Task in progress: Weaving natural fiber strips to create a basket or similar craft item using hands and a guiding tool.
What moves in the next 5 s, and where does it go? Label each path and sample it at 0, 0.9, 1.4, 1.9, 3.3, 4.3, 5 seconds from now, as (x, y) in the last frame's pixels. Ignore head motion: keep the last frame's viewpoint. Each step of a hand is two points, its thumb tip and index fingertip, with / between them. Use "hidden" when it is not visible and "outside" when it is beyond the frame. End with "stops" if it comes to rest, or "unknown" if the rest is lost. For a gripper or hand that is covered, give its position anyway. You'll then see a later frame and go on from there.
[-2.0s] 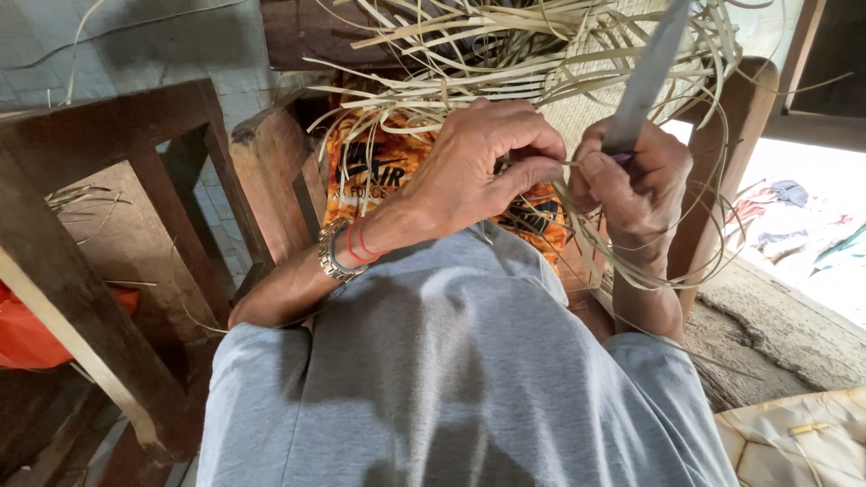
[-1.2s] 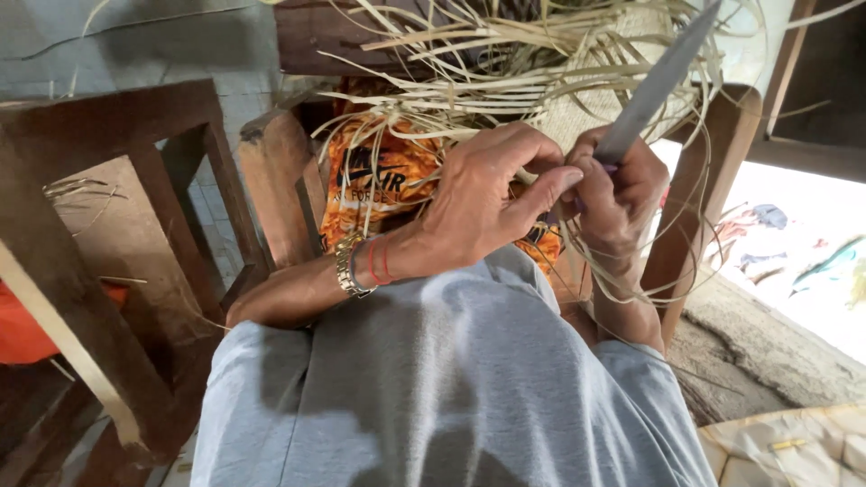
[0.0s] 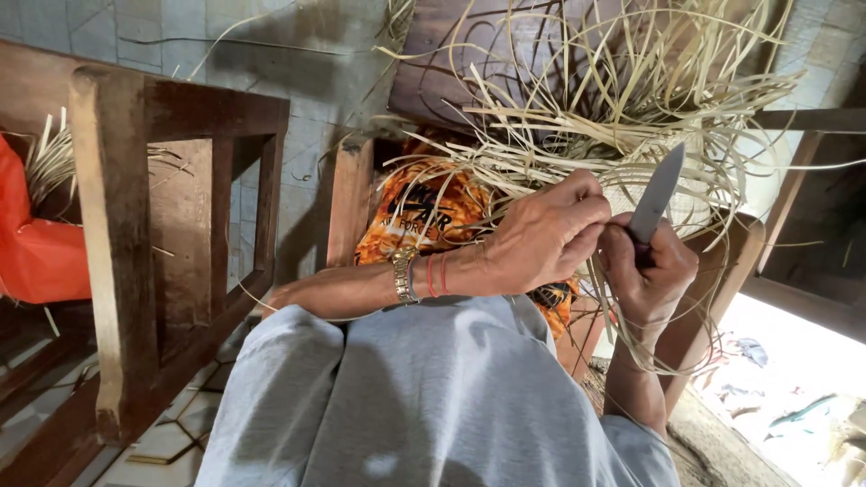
knife with purple handle: (645, 219) (650, 217) (658, 210) (659, 202) (692, 205) (725, 225) (758, 256)
partly woven basket with loose fiber strips: (643, 165) (643, 165) (643, 165) (643, 165) (654, 178) (657, 185) (662, 195)
left hand: (589, 227)/(604, 227) (588, 227)/(591, 233) (588, 214)/(590, 223) (593, 216)/(593, 224) (580, 202)/(579, 203) (601, 203)/(599, 200) (572, 200)/(581, 213)
right hand: (611, 224)/(610, 225) (613, 228)/(606, 237) (614, 222)/(608, 213) (624, 210)/(617, 220) (671, 210)/(656, 210) (701, 216)/(687, 227) (740, 246)/(744, 243)

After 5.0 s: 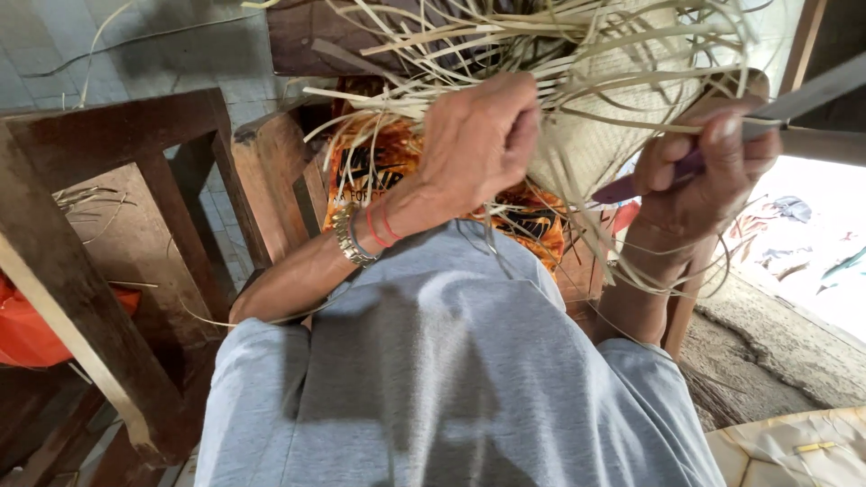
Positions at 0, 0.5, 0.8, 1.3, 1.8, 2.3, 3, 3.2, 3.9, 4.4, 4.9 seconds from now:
knife with purple handle: (751, 124) (642, 181) (603, 188) (587, 218) (573, 245) (570, 261) stops
partly woven basket with loose fiber strips: (606, 84) (618, 84) (618, 84) (605, 89) (606, 93) (602, 61) (602, 67) (608, 60) (612, 55) stops
left hand: (511, 118)/(523, 132) (423, 11)/outside (580, 116)/(527, 116) (511, 104)/(506, 124) (513, 107)/(515, 118) (503, 112)/(515, 110) (528, 114)/(525, 118) (531, 116)/(531, 119) (533, 114)/(536, 116) (531, 108)/(531, 115) (528, 125)/(532, 106)
right hand: (729, 116)/(732, 112) (634, 195)/(612, 186) (603, 200)/(607, 193) (567, 209)/(574, 222) (586, 197)/(588, 203) (522, 119)/(535, 104) (524, 138)/(529, 137) (536, 128)/(543, 125) (564, 111)/(569, 114) (539, 131)/(547, 121) (548, 117)/(567, 99)

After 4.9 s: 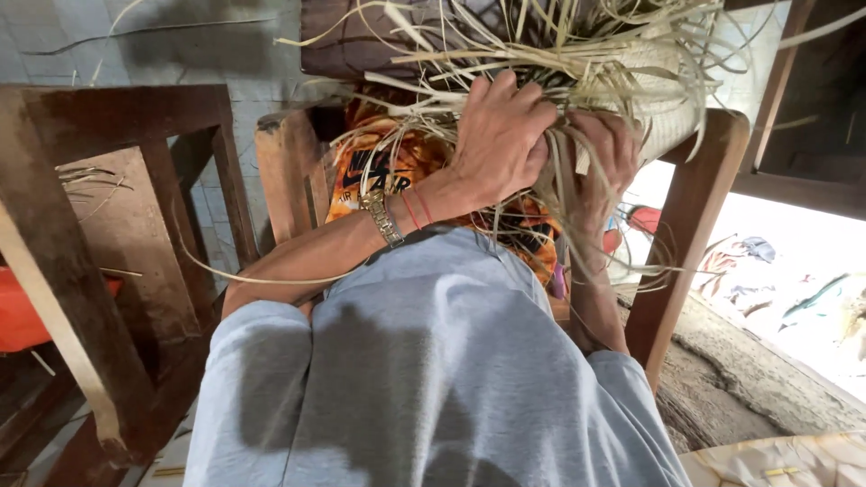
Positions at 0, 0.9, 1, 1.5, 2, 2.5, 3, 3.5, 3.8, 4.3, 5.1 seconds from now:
partly woven basket with loose fiber strips: (620, 89) (622, 87) (621, 83) (616, 103) (625, 97) (622, 95) (622, 92) (627, 93) (633, 92) (636, 93) (627, 114)
left hand: (535, 141)/(541, 124) (537, 141)/(543, 129) (536, 140)/(530, 132) (541, 130)/(542, 104) (544, 122)/(546, 99) (549, 113)/(550, 97) (543, 115)/(553, 104) (539, 114)/(555, 92) (534, 131)/(557, 102) (547, 118)/(558, 108) (559, 126)/(550, 143)
right hand: (556, 135)/(575, 119) (570, 101)/(579, 101) (578, 108)/(582, 107) (580, 154)/(578, 151) (568, 117)/(568, 111) (567, 119)/(568, 101) (574, 113)/(574, 97) (586, 107)/(575, 92) (546, 109)/(557, 95) (608, 110)/(596, 113) (562, 175)/(543, 165)

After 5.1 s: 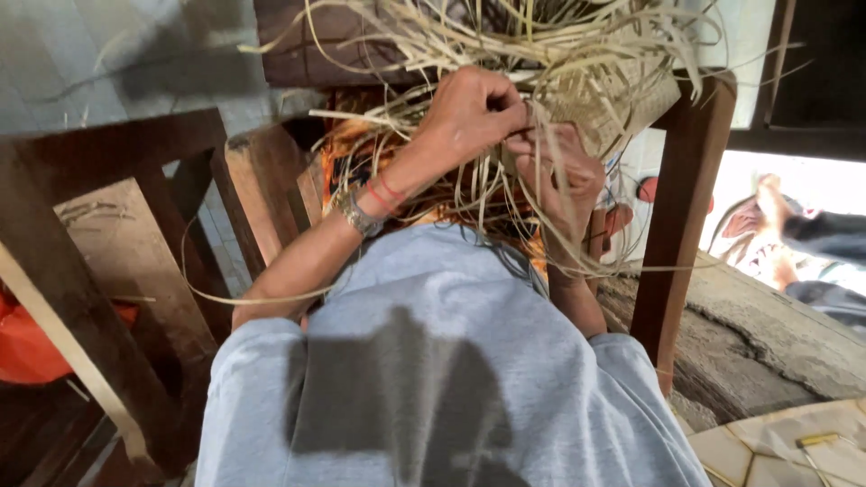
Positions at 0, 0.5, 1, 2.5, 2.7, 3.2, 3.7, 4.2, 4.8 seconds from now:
partly woven basket with loose fiber strips: (595, 89) (589, 90) (584, 91) (579, 88) (582, 82) (579, 80) (576, 77) (582, 81) (578, 91)
left hand: (525, 111)/(519, 130) (495, 127)/(508, 135) (504, 117)/(502, 131) (483, 128)/(489, 138) (485, 135)/(490, 137) (497, 122)/(504, 133) (509, 125)/(512, 113) (505, 126)/(510, 128) (500, 120)/(505, 133)
right hand: (539, 159)/(519, 152) (495, 175)/(497, 166) (552, 162)/(552, 162) (505, 139)/(514, 127) (501, 130)/(512, 116) (494, 138)/(511, 128) (505, 111)/(522, 108) (510, 118)/(516, 116) (526, 157)/(525, 166)

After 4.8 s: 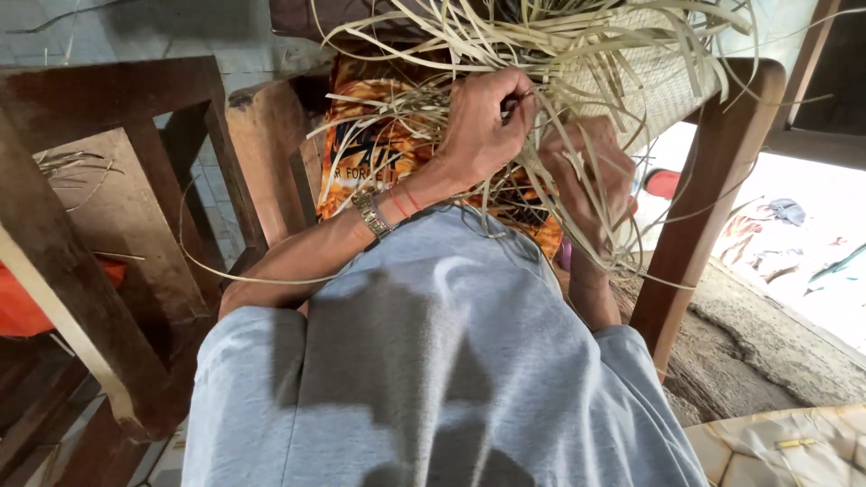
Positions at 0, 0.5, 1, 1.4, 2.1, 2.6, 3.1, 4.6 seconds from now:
partly woven basket with loose fiber strips: (616, 76) (612, 91) (609, 92) (614, 75) (616, 71) (612, 84) (609, 80) (606, 78)
left hand: (525, 100)/(529, 116) (533, 96)/(527, 116) (531, 102)/(515, 122) (523, 108)/(522, 106) (546, 97)/(540, 109) (537, 114)/(519, 97) (492, 112)/(499, 111) (530, 110)/(537, 91)
right hand: (551, 144)/(548, 153) (568, 242)/(565, 246) (597, 143)/(588, 147) (550, 103)/(554, 96) (529, 153)/(540, 129) (479, 224)/(486, 194) (541, 125)/(552, 111) (544, 118)/(557, 100)

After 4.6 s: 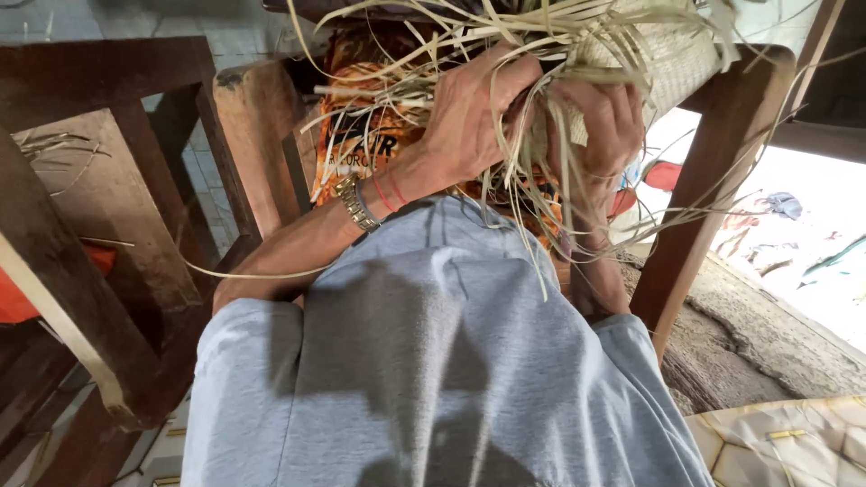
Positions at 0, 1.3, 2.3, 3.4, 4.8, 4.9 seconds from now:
left hand: (539, 91)/(547, 70) (496, 100)/(523, 66) (526, 72)/(527, 64) (523, 87)/(525, 98) (532, 89)/(537, 87) (532, 93)/(538, 93)
right hand: (554, 99)/(566, 81) (544, 70)/(551, 71) (572, 93)/(562, 87) (550, 106)/(556, 93) stops

